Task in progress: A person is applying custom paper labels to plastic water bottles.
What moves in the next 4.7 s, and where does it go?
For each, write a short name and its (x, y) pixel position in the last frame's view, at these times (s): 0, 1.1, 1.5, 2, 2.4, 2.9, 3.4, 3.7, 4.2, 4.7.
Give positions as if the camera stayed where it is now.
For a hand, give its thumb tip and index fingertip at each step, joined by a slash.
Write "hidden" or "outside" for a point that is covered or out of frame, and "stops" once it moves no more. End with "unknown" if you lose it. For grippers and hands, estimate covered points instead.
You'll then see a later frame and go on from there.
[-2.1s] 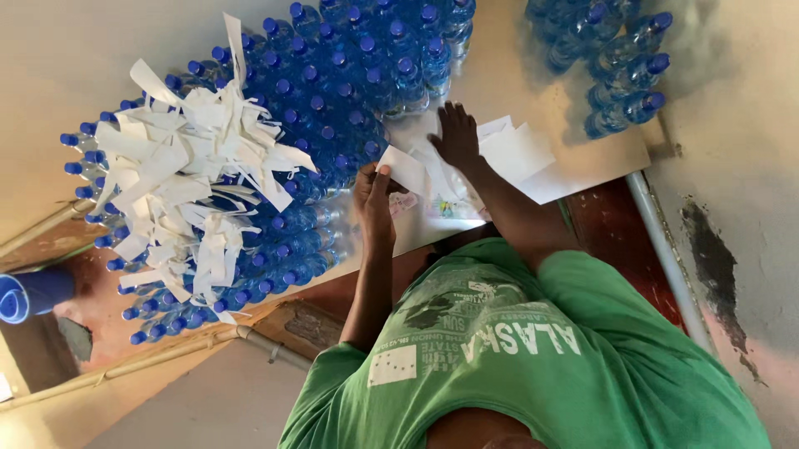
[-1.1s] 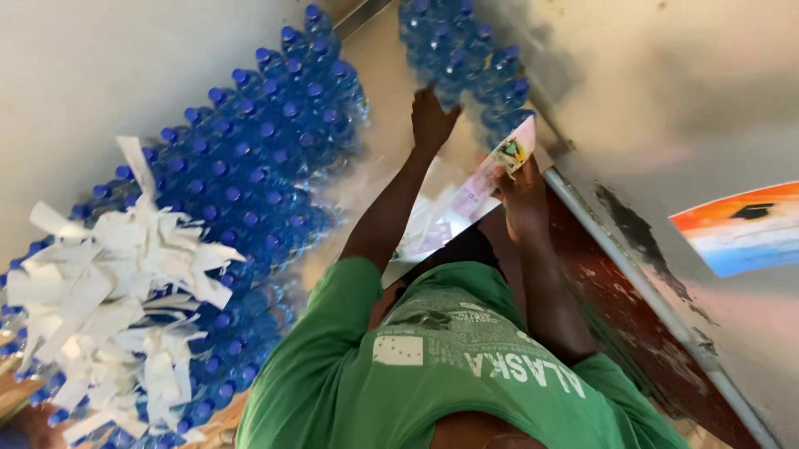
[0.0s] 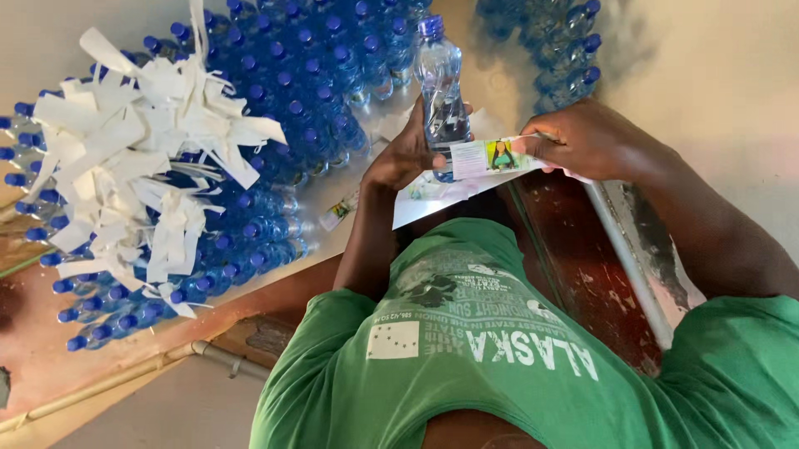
clear water bottle with blue cap: (442, 100) (433, 118) (434, 124) (441, 126) (402, 124) (373, 110) (356, 145) (361, 156) (419, 113) (450, 94)
pink printed photo label: (506, 156) (481, 174) (470, 170) (486, 172) (458, 161) (423, 156) (415, 139) (412, 180) (443, 156) (439, 136)
left hand: (452, 170)/(436, 84) (433, 172)/(415, 97) (444, 196)/(426, 102) (450, 201)/(419, 106) (388, 143)/(411, 95) (357, 124)/(351, 79) (303, 139)/(296, 85) (318, 149)/(324, 83) (391, 58)/(397, 50) (444, 65)/(429, 46)
right hand: (519, 144)/(519, 149) (496, 159)/(499, 164) (485, 155)/(490, 145) (501, 174)/(509, 143) (517, 131)/(535, 91) (404, 169)/(430, 124) (398, 176)/(409, 137) (386, 197)/(398, 135) (471, 147)/(450, 140) (448, 125)/(439, 103)

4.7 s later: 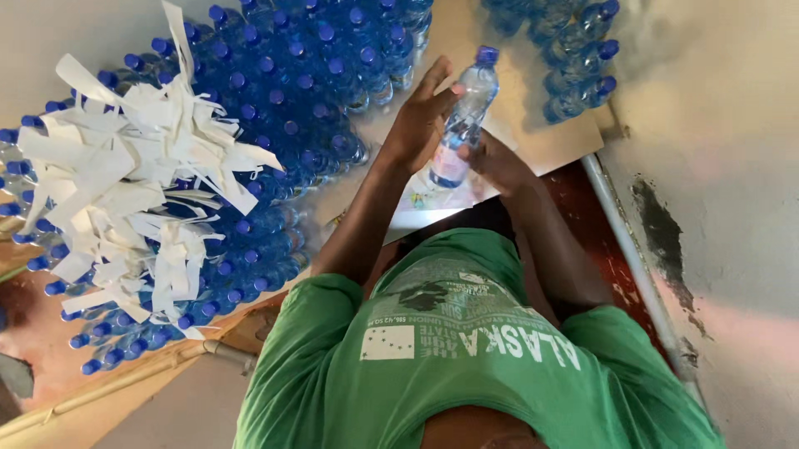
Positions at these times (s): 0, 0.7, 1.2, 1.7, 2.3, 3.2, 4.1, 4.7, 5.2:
clear water bottle with blue cap: (463, 118) (427, 48) stops
clear water bottle with blue cap: hidden hidden hidden hidden hidden hidden hidden (524, 2) (478, 76)
pink printed photo label: (451, 162) (424, 62) stops
pink printed photo label: (439, 200) (439, 200) (433, 203) (413, 189) (421, 166) (430, 168) (434, 119) (559, 140) (593, 106)
left hand: (456, 86)/(438, 58) (347, 190)/(348, 177) (351, 186)/(352, 171) (397, 179)/(387, 159) (405, 146)/(405, 135) (430, 163)/(429, 156) (407, 122)/(416, 112) (544, 14)/outside (465, 67)/(499, 71)
right hand: (460, 149)/(449, 118) (429, 78)/(439, 44) (421, 221)/(416, 212) (422, 173)/(427, 173) (442, 157)/(436, 155) (445, 145)/(438, 133) (440, 157)/(451, 118) (556, 143)/(573, 127) (569, 117)/(590, 94)

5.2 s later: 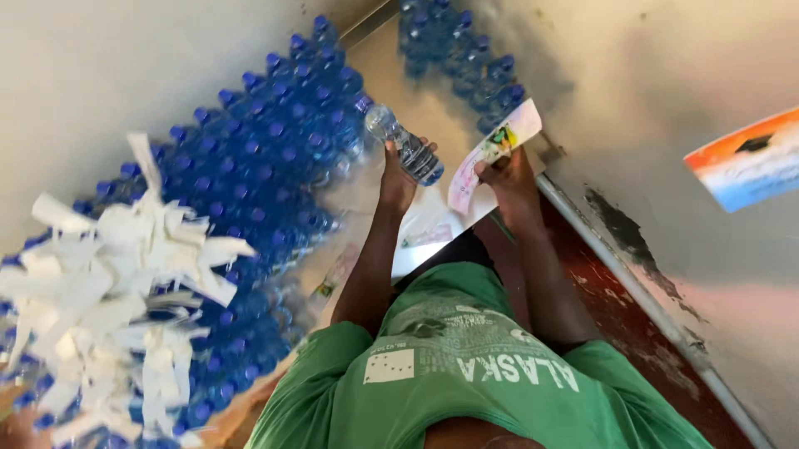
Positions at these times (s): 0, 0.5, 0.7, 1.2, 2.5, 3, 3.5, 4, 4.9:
clear water bottle with blue cap: (401, 142) (350, 187) (347, 202) (350, 206) (369, 211) (348, 211) (317, 241) (346, 265) (304, 177)
pink printed photo label: (493, 150) (436, 230) (429, 249) (419, 253) (416, 252) (383, 245) (366, 245) (385, 299) hidden
left hand: (387, 137)/(417, 134) (373, 231)/(361, 176) (358, 259)/(351, 193) (368, 270)/(353, 196) (391, 279)/(369, 204) (351, 226)/(351, 203) (284, 232)/(283, 199) (289, 262)/(319, 216) (321, 172)/(296, 151)
right hand: (477, 162)/(492, 139) (444, 230)/(444, 224) (433, 236)/(443, 234) (427, 243)/(440, 240) (431, 234)/(438, 232) (399, 239)/(406, 197) (357, 279)/(365, 233) (422, 261)/(381, 331) (375, 257)/(371, 249)

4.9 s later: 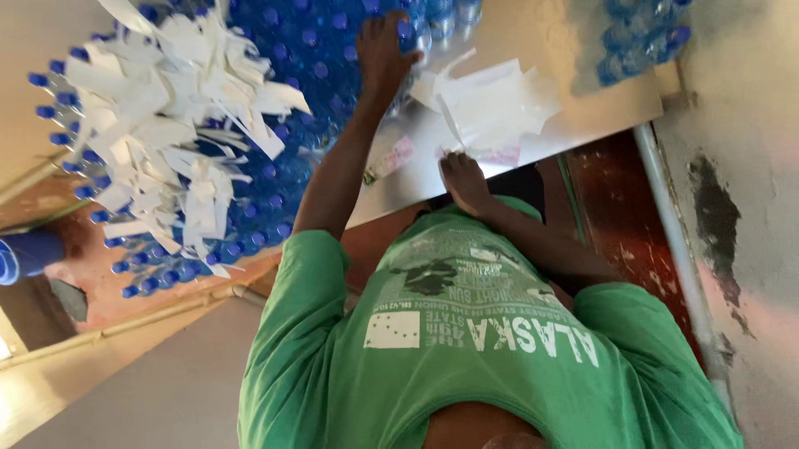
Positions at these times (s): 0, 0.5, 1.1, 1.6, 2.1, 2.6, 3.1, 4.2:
clear water bottle with blue cap: (402, 52) (400, 71) (400, 71) (400, 71) (400, 71) (400, 71) (400, 71) hidden
pink printed photo label: (484, 157) (485, 158) (447, 176) (454, 157) (473, 154) (465, 142) (488, 115) (662, 100)
white label backing strip: hidden hidden (447, 174) (454, 154) (475, 151) (493, 147) hidden hidden
left hand: (423, 52)/(404, 16) (406, 71)/(381, 43) (441, 146)/(440, 142) (455, 145)/(456, 133) (454, 138)/(456, 131) (446, 131)/(450, 127) (432, 120)/(438, 114) outside
right hand: (447, 169)/(446, 159) (471, 173)/(473, 158) (469, 169)/(465, 160) (466, 152)/(458, 154) (490, 130)/(490, 130) (506, 122)/(494, 119) (550, 101)/(543, 101) (653, 105)/(653, 98)

